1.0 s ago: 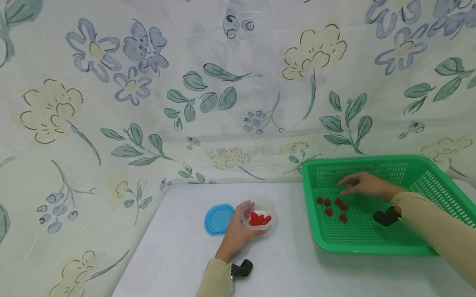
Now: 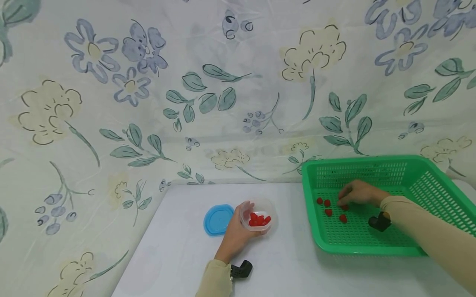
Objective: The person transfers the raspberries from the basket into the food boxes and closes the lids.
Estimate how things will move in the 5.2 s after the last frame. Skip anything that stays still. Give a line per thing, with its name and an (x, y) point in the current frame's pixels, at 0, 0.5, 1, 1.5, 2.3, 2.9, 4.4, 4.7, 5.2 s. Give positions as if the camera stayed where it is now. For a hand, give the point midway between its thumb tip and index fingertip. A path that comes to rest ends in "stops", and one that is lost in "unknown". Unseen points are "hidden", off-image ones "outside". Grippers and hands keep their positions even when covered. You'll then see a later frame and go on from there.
red raspberry: (340, 200) hidden hidden hidden hidden (302, 195) (259, 209) (260, 210) hidden
right hand: (325, 201) (334, 200) (329, 196) (320, 185) (306, 189) (285, 197) (247, 209) (246, 209) (244, 214)

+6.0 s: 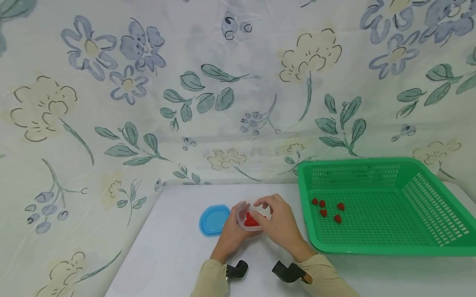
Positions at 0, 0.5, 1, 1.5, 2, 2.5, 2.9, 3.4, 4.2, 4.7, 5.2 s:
right hand: (242, 208) (249, 203) (261, 195) (277, 189) (297, 180) (313, 172) (318, 171) (322, 173) (324, 193) (327, 203) (326, 206)

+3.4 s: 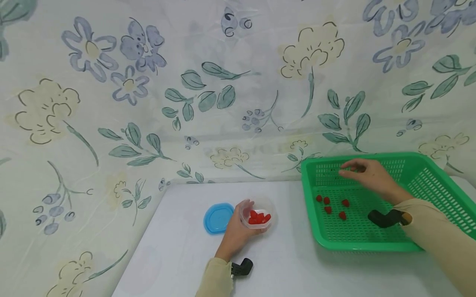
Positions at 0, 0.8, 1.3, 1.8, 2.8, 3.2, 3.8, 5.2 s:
red raspberry: (345, 203) (345, 203) (345, 203) (344, 202) (335, 185) (328, 183) (314, 192) (263, 206)
right hand: (326, 170) (329, 190) (331, 200) (330, 203) (318, 184) (312, 185) (298, 193) (252, 207)

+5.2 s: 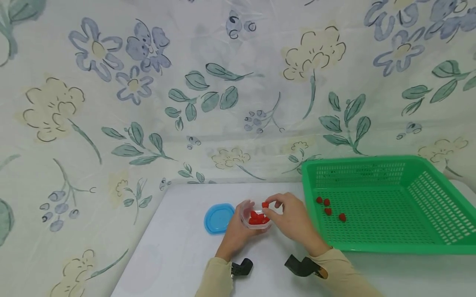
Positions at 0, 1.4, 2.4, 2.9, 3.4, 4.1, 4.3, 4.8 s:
right hand: (253, 207) (243, 211) (251, 204) (268, 196) (288, 186) (303, 173) stops

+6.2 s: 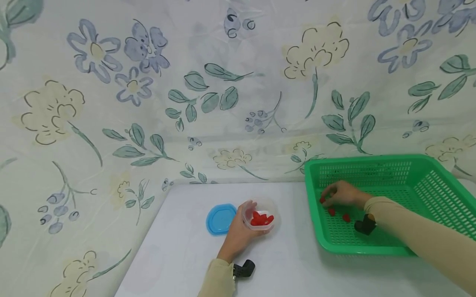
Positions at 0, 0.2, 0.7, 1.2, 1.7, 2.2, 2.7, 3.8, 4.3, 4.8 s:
red raspberry: (322, 200) (322, 200) (322, 193) (321, 183) (321, 179) (317, 186) (298, 196) (264, 206) (267, 207) hidden
right hand: (309, 201) (309, 202) (308, 195) (306, 184) (305, 181) (301, 188) (283, 199) (252, 208) stops

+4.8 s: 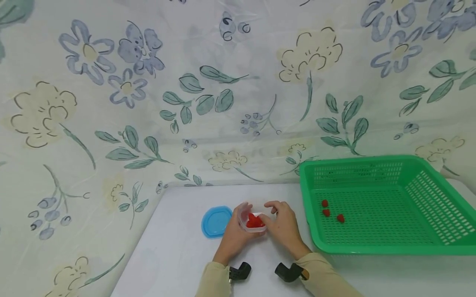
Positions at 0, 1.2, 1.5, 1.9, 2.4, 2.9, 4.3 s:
right hand: (251, 210) (254, 204) (266, 196) (284, 184) (298, 172) (304, 170) (310, 199)

